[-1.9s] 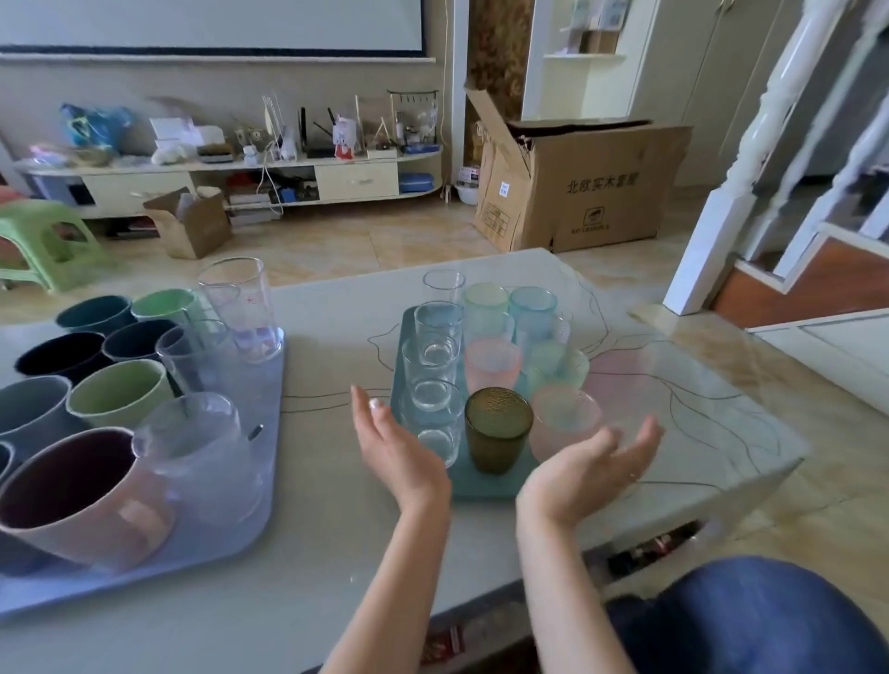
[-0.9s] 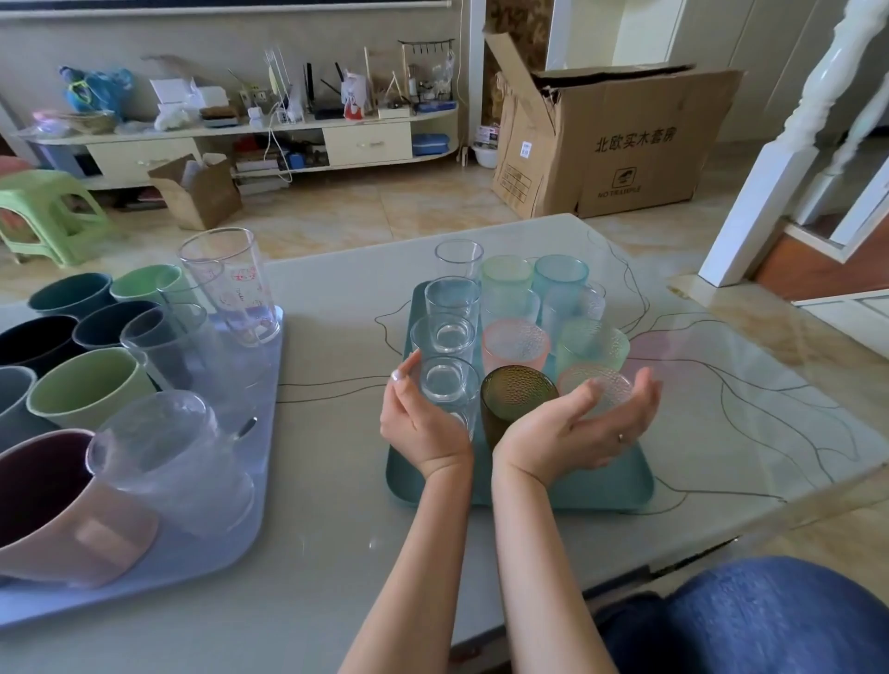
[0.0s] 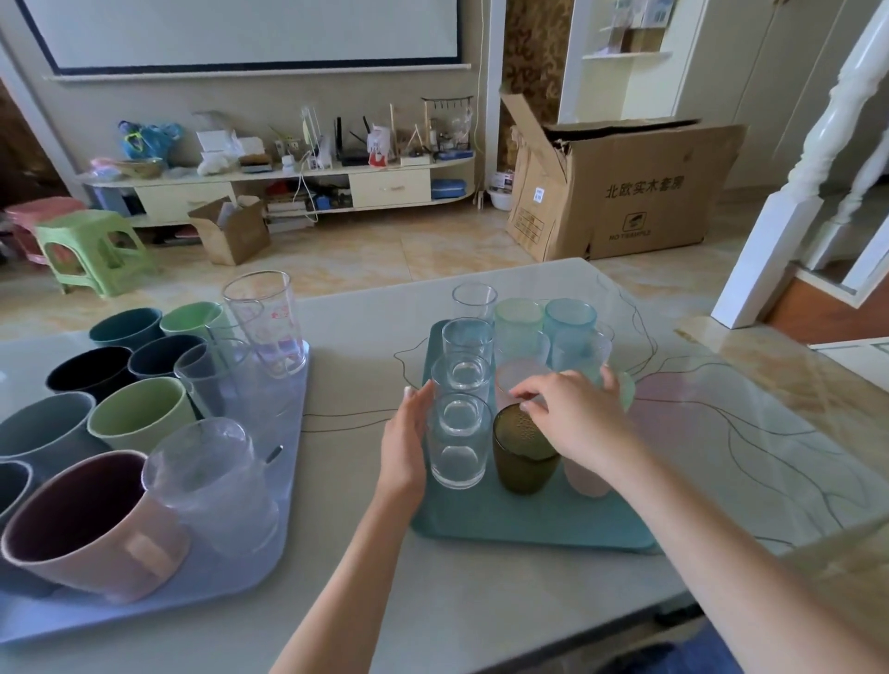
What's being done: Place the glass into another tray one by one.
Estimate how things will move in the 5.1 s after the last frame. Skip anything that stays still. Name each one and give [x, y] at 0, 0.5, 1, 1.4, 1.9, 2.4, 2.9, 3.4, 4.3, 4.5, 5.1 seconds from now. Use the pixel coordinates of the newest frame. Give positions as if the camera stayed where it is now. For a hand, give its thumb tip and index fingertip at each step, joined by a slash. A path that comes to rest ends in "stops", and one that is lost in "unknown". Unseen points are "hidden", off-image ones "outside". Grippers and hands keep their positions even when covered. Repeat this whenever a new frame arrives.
teal tray: [528, 434] [528, 434] [528, 434] [528, 434] [528, 434] [528, 434] [528, 434] [516, 437] [479, 441] stops
olive textured glass: [524, 449] [524, 449] [525, 448] [526, 449] [495, 450] stops
left hand: [418, 387]/[439, 380] [424, 389]/[444, 376] [431, 399]/[440, 380] [432, 398]/[442, 382] [408, 432]/[418, 400] [410, 430]/[417, 395] [410, 432]/[417, 399] [386, 455]/[396, 414] [351, 478]/[353, 437] [352, 477]/[352, 437] [358, 481]/[362, 442]
right hand: [525, 389]/[507, 385] [528, 390]/[513, 382] [522, 434]/[521, 439] [520, 420]/[518, 424] [486, 306]/[477, 289] [463, 304]/[457, 307] [639, 317]/[626, 311] [621, 465]/[609, 462] [554, 400]/[541, 394] [511, 464]/[500, 443] [486, 364]/[474, 366]

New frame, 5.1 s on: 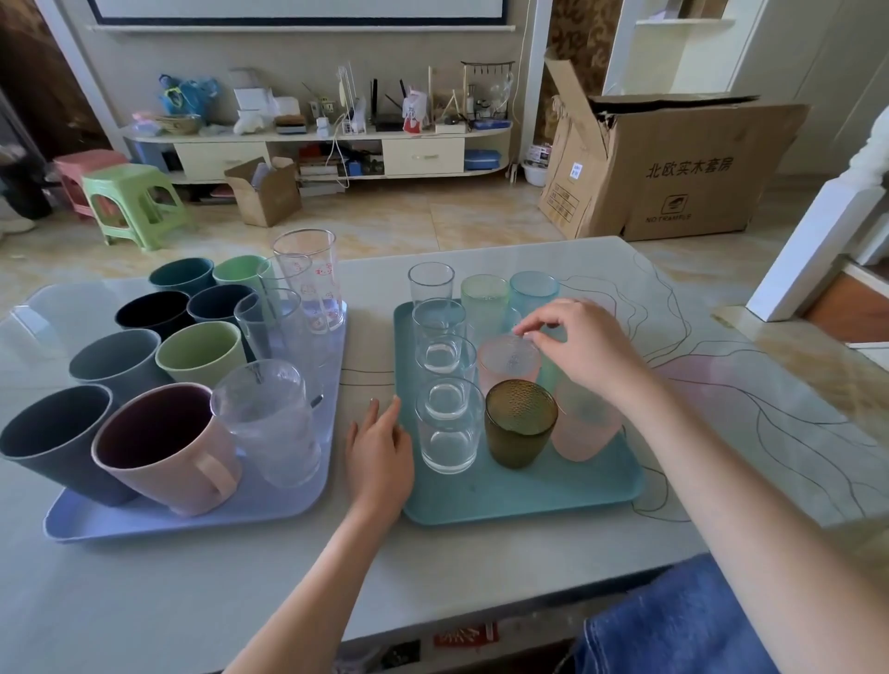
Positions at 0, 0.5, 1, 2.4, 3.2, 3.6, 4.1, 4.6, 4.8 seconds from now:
pink textured glass: [585, 420] [585, 420] [585, 420] [585, 420] [585, 420] [585, 420] [585, 420] [592, 401] [593, 406]
left hand: [394, 431]/[397, 396] [400, 348]/[398, 332] [404, 359]/[418, 340] [398, 361]/[415, 346] [399, 359]/[415, 345] stops
right hand: [525, 329]/[513, 330] [488, 315]/[480, 319] [480, 317]/[469, 322] [557, 283]/[540, 278] [552, 301]/[544, 277] [571, 305]/[577, 289] [577, 352]/[585, 358] [590, 373]/[597, 402] [591, 387]/[594, 407]

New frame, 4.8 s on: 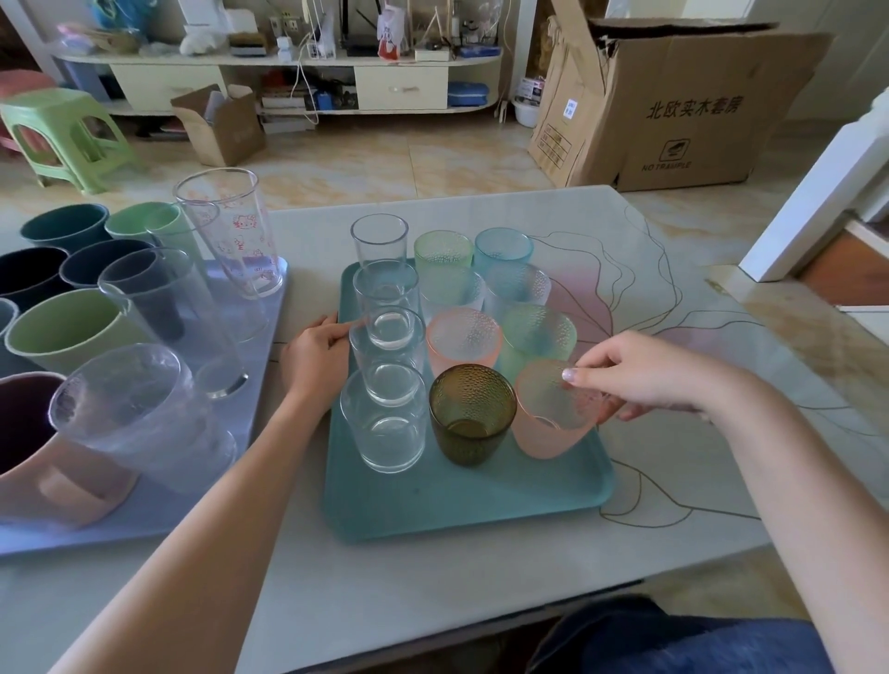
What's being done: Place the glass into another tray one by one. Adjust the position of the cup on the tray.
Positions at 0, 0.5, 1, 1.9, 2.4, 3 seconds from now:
teal tray: [463, 385] [463, 385] [483, 384] [573, 330] stops
lavender tray: [103, 400] [103, 400] [103, 400] [103, 400] [103, 400] [142, 408]
left hand: [347, 328]/[363, 313] [349, 349]/[337, 316] [349, 383]/[352, 340] [389, 303]/[421, 272] outside outside
right hand: [559, 373]/[562, 396] [587, 406]/[600, 431] [596, 408]/[601, 416] [696, 263]/[663, 285] [255, 380]/[279, 402] [256, 425]/[261, 436]

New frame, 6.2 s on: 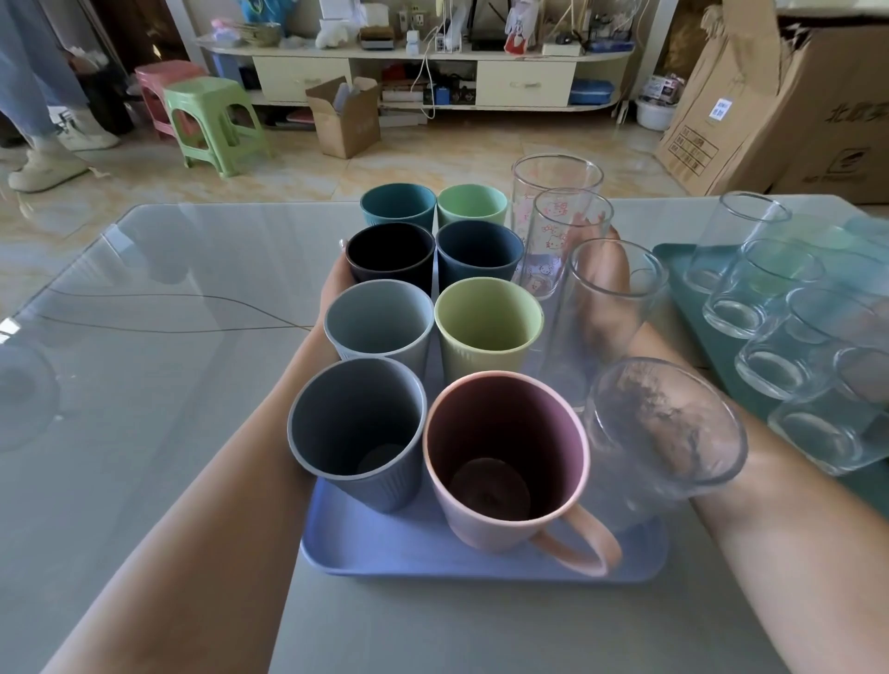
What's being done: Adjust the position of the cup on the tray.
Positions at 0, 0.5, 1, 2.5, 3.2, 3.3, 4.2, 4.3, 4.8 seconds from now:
lavender tray: [483, 410] [483, 410] [483, 410] [483, 410] [483, 410] [483, 410] [533, 399] stops
dark gray ribbed cup: [361, 432] [361, 432] [361, 432] [367, 413] [430, 404] stops
pink mug with handle: [506, 460] [506, 460] [506, 460] [494, 412] [549, 401] stops

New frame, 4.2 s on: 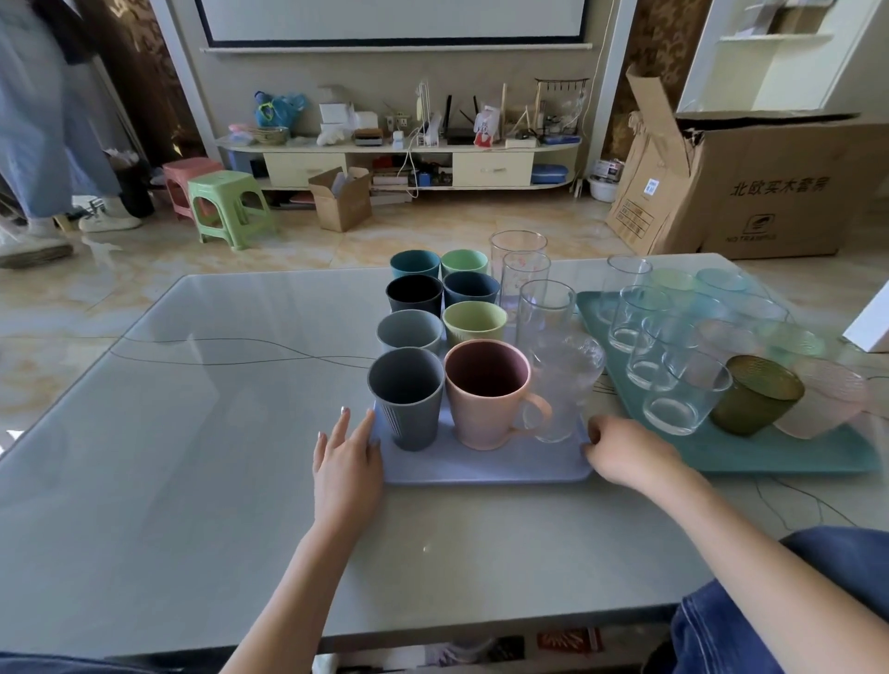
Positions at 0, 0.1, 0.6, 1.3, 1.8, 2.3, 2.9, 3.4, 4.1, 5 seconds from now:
left hand: [364, 432]/[367, 399] [368, 431]/[370, 399] [376, 389]/[376, 344] [431, 378]/[435, 368] [435, 378]/[438, 367] [431, 356]/[422, 367] [376, 329]/[381, 332] [383, 326]/[381, 317] [370, 309]/[377, 323] [384, 321]/[386, 332]
right hand: [589, 443]/[587, 445] [587, 443]/[595, 447] [575, 364]/[567, 357] [488, 400]/[500, 406] [488, 409]/[499, 412] [475, 360]/[479, 369] [459, 329]/[454, 332] [462, 332]/[454, 333] [464, 326]/[459, 328] [486, 326]/[483, 325]

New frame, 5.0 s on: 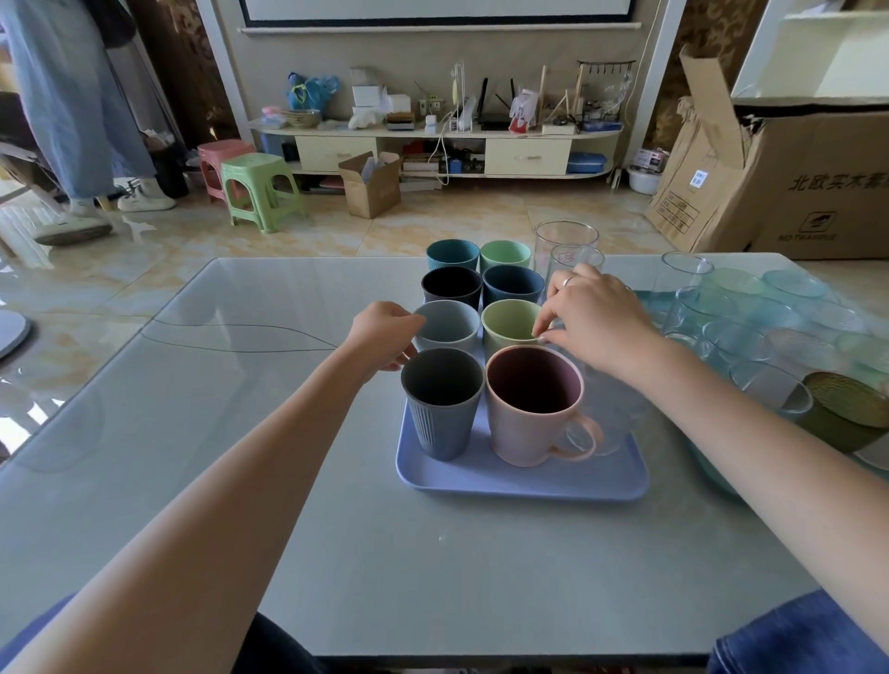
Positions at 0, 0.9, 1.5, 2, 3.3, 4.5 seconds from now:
left hand: [419, 317]/[421, 328] [396, 274]/[396, 296] [416, 287]/[416, 289] [417, 282]/[424, 280] [437, 261]/[442, 265] [392, 297]/[398, 300]
right hand: [531, 327]/[527, 326] [515, 280]/[510, 278] [492, 282]/[490, 286] [496, 282]/[493, 288] [487, 257]/[489, 257] [627, 253]/[621, 252]

